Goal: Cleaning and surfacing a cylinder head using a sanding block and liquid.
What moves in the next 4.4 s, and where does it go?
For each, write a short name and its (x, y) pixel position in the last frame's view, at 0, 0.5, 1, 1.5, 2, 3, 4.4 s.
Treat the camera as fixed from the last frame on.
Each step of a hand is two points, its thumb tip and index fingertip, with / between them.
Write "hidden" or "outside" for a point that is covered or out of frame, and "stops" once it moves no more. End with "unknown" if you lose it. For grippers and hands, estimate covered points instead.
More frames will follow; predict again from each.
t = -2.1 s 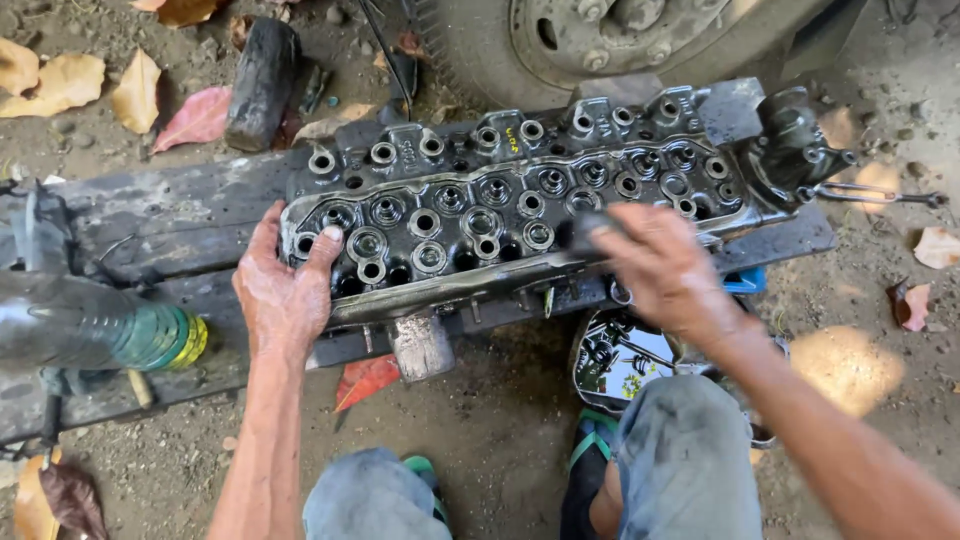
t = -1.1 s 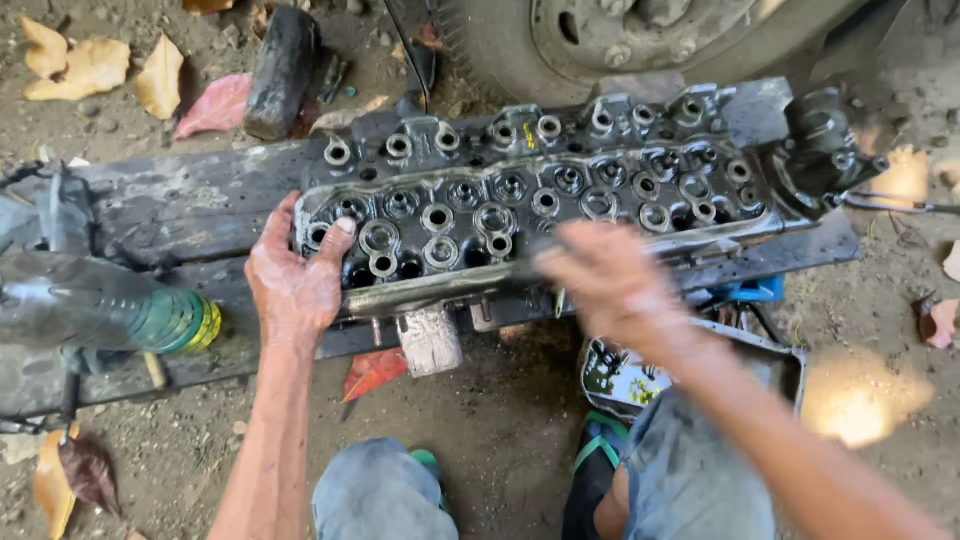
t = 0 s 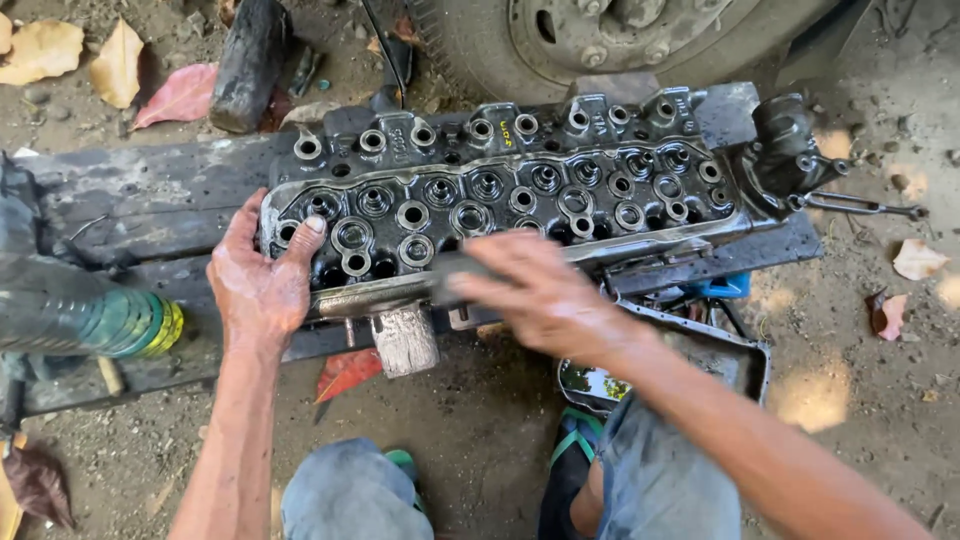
dark gray sanding block: (458, 279) (510, 260) (558, 261) (683, 225) (711, 220) (666, 230) (542, 255)
left hand: (318, 220)/(269, 196) (318, 223)/(268, 195) (315, 231)/(268, 197) (308, 237)/(275, 202) (311, 239)/(278, 203) (321, 229)/(279, 196) (321, 224)/(271, 191)
right hand: (501, 288)/(458, 274) (543, 273)/(505, 265) (578, 276)/(546, 263) (698, 243)/(670, 226) (720, 252)/(701, 229) (679, 260)/(662, 233) (558, 282)/(527, 265)

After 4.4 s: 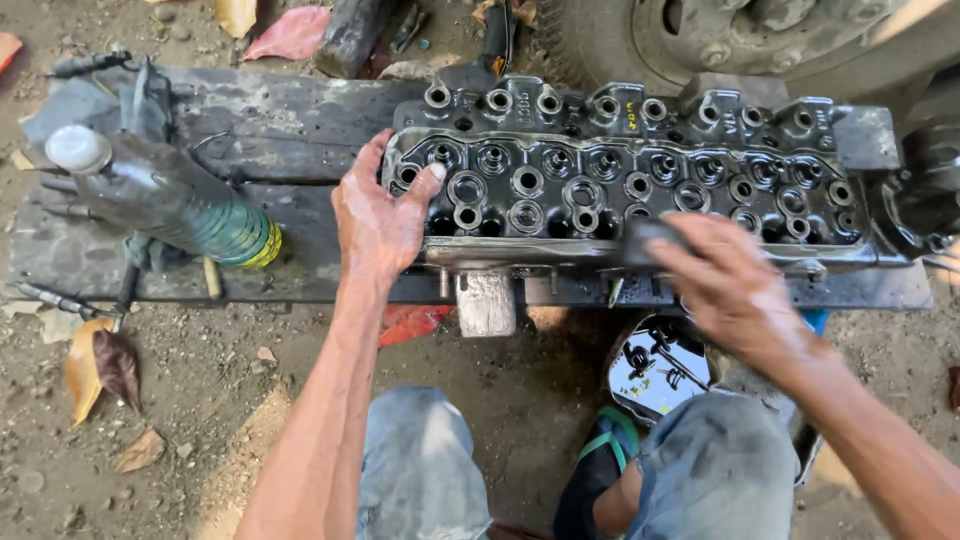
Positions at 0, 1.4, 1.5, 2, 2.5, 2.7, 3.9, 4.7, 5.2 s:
dark gray sanding block: (651, 243) (490, 240) (498, 242) (449, 241) (398, 222) (501, 239) (462, 229) (602, 246) (625, 245)
left hand: (441, 171)/(399, 132) (338, 160)/(374, 129) (337, 161)/(372, 129) (334, 162)/(375, 130) (321, 171)/(368, 134) (361, 161)/(380, 136) (372, 210)/(388, 189) stops
right hand: (660, 273)/(635, 250) (504, 269)/(476, 245) (510, 271)/(484, 245) (469, 264)/(443, 236) (431, 251)/(403, 227) (519, 265)/(496, 241) (494, 263)/(461, 241) (604, 274)/(576, 247) (625, 270)/(602, 245)

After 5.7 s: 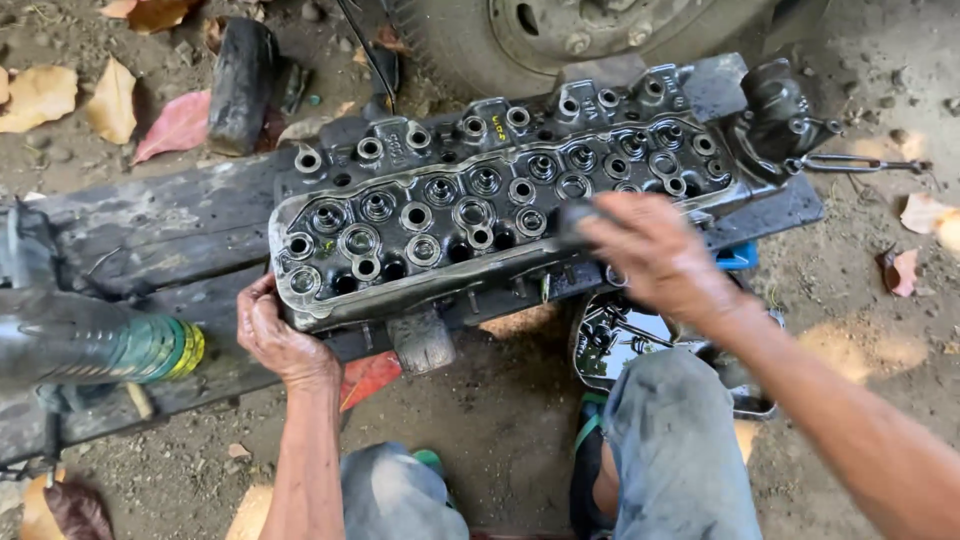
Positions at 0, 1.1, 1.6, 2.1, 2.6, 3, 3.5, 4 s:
dark gray sanding block: (581, 226) (717, 191) (504, 259) (503, 265) (444, 276) (431, 287) (271, 304) (264, 268)
left hand: (277, 294)/(290, 270) (259, 306)/(275, 284) (280, 295)/(296, 280) (280, 296)/(289, 272) stops
right hand: (591, 247)/(557, 227) (732, 215)/(712, 188) (534, 268)/(497, 254) (529, 278)/(494, 271) (470, 299)/(438, 283) (447, 303)/(417, 291) (283, 316)/(253, 287) (288, 305)/(256, 273)

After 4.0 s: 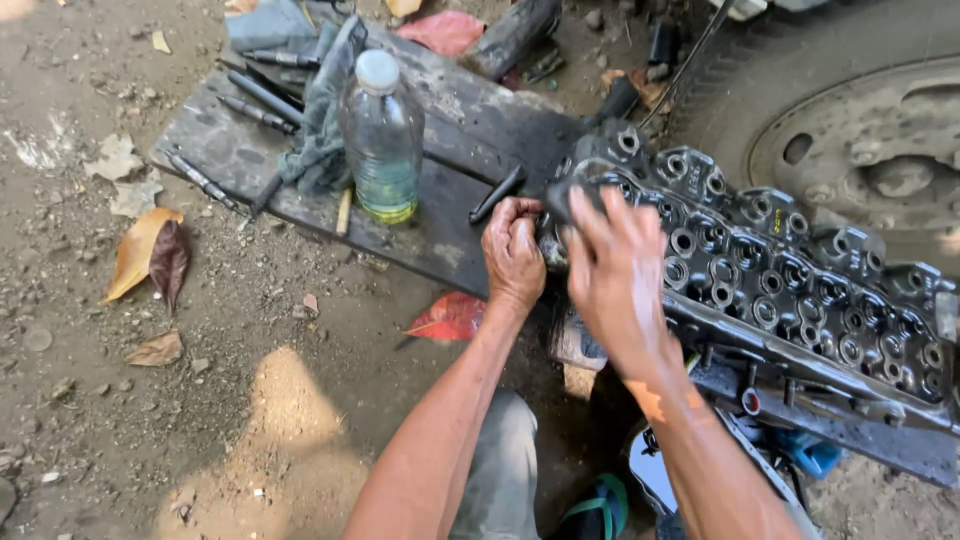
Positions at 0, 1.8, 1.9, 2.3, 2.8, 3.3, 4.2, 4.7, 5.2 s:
dark gray sanding block: (574, 204) (702, 307) (812, 347) (699, 316) (778, 357) (862, 392) (832, 363) (823, 353) outside
left hand: (528, 229)/(546, 214) (536, 203)/(549, 203) (562, 178)/(553, 183) (588, 197)/(557, 177) (585, 198)/(556, 190) (540, 181)/(507, 189) unknown
right hand: (565, 243)/(564, 203) (750, 351)/(719, 302) (816, 376)/(809, 350) (736, 355)/(713, 327) (794, 395)/(796, 365) (871, 418)/(887, 396) (816, 385)/(841, 361) (812, 379)/(834, 351) (941, 422)/outside

